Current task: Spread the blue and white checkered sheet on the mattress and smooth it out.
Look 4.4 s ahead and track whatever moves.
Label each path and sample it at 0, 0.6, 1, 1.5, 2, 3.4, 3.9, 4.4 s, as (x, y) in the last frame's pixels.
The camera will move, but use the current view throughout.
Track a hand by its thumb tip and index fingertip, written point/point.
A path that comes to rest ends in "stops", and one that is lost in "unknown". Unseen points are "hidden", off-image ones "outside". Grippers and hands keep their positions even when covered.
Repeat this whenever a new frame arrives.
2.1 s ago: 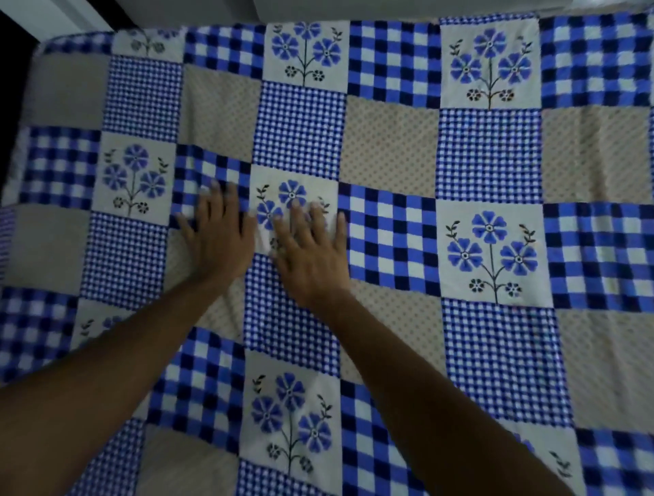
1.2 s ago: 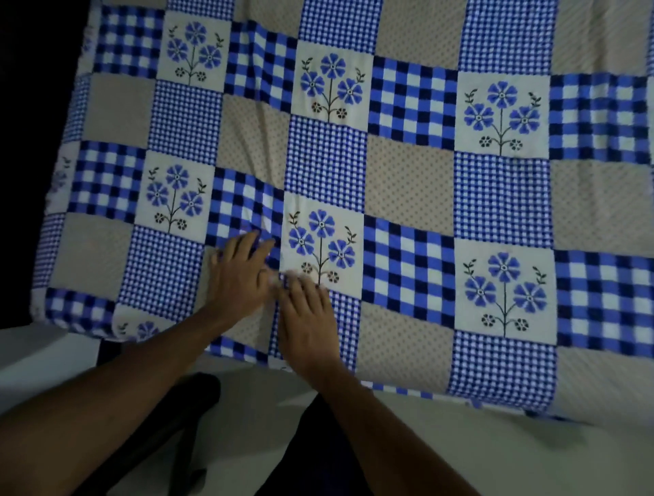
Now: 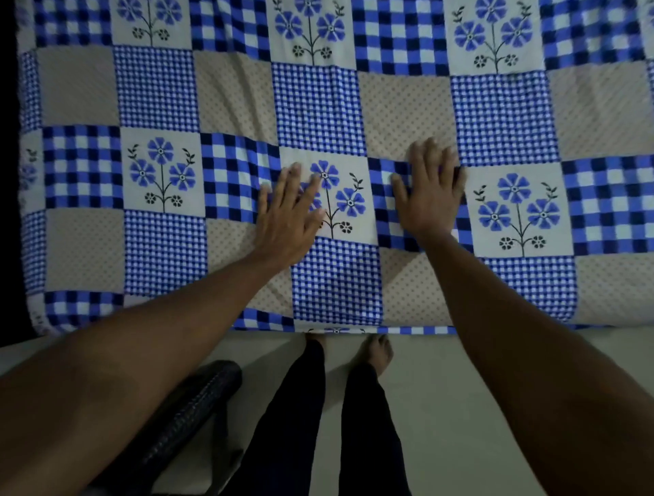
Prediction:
blue and white checkered sheet: (342, 153) (361, 152) (387, 158) (376, 162) (316, 180) (262, 192) (237, 178) (197, 177)
left hand: (318, 212)/(311, 180) (263, 271)/(254, 250) (393, 172)/(383, 145) (366, 228)/(364, 192) (245, 323)/(236, 301) (204, 291)/(199, 272) (181, 222)/(161, 192) (18, 286)/(19, 288)
right hand: (397, 174)/(422, 147) (337, 258)/(332, 231) (370, 255)/(389, 223) (402, 225)/(400, 205) (252, 302)/(245, 267) (207, 234)/(216, 196) (163, 284)/(169, 285) (61, 265)/(61, 232)

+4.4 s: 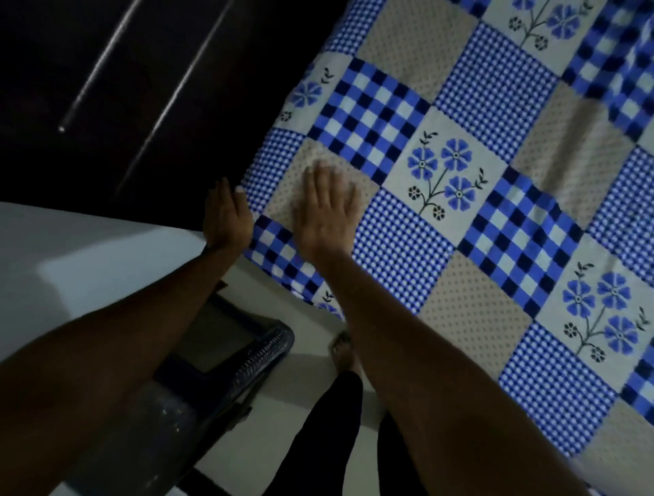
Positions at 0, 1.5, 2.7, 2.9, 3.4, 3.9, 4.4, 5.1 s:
blue and white checkered sheet: (480, 205) (555, 120) (573, 138) (576, 145) (567, 157) (571, 148) (526, 109) (515, 77)
left hand: (236, 189)/(222, 183) (534, 49)/(551, 19) (591, 95)/(621, 66) (557, 113)/(587, 80) (399, 45)/(387, 10) (543, 85)/(552, 59) (396, 15)/outside outside
right hand: (298, 202)/(315, 169) (565, 39)/(608, 27) unknown

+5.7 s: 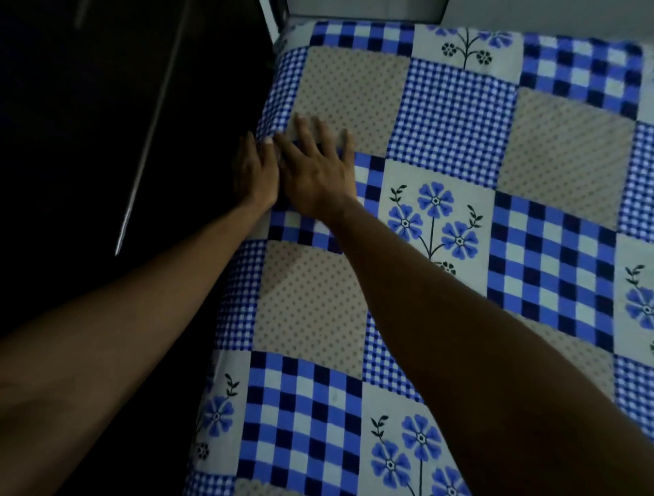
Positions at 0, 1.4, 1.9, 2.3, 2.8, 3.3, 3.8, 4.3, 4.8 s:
blue and white checkered sheet: (450, 256) (432, 254) (445, 279) (445, 281) (459, 285) (471, 290) (531, 298) (557, 313) (605, 300)
left hand: (264, 140)/(246, 133) (332, 47)/(314, 30) (467, 173)/(457, 130) (299, 268)/(274, 234) (347, 492)/(320, 442) outside outside outside outside
right hand: (280, 162)/(281, 130) (451, 87)/(464, 55) (514, 173)/(538, 135) (329, 344)/(328, 300) (413, 474)/(418, 417) outside outside outside outside

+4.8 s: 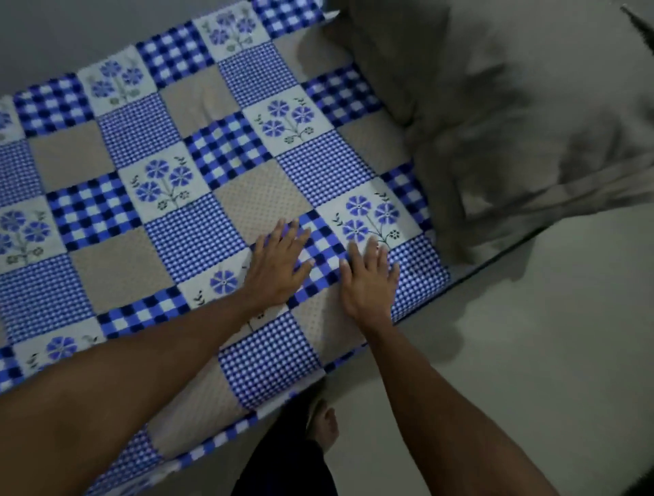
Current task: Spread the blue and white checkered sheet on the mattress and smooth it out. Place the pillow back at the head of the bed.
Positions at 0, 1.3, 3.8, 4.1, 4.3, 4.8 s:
khaki pillow: (531, 107) (476, 109) outside outside outside outside
left hand: (312, 260)/(304, 231) (441, 7)/(410, 57) unknown
right hand: (343, 264)/(354, 242) outside/(563, 19) outside outside outside outside

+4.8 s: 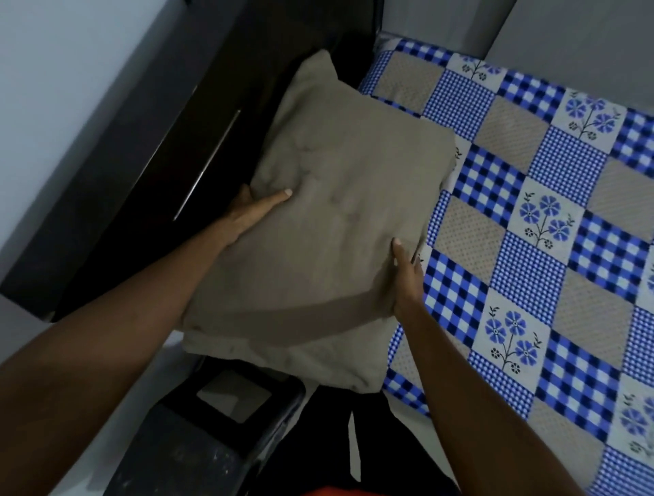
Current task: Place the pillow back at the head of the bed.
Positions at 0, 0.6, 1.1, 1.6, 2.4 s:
khaki pillow: (322, 230) (375, 141) (387, 106) (384, 98) (409, 133)
khaki pillow: hidden (296, 304) (296, 304) (296, 304) (280, 278)
left hand: (291, 187)/(263, 185) (355, 59)/(337, 45) (359, 95)/(327, 88) (334, 97)/(331, 88) (384, 355)/(399, 311)
right hand: (395, 239)/(402, 247) (452, 151)/(470, 148) (419, 133)/(444, 134) (410, 132)/(430, 144) (412, 292)/(410, 287)

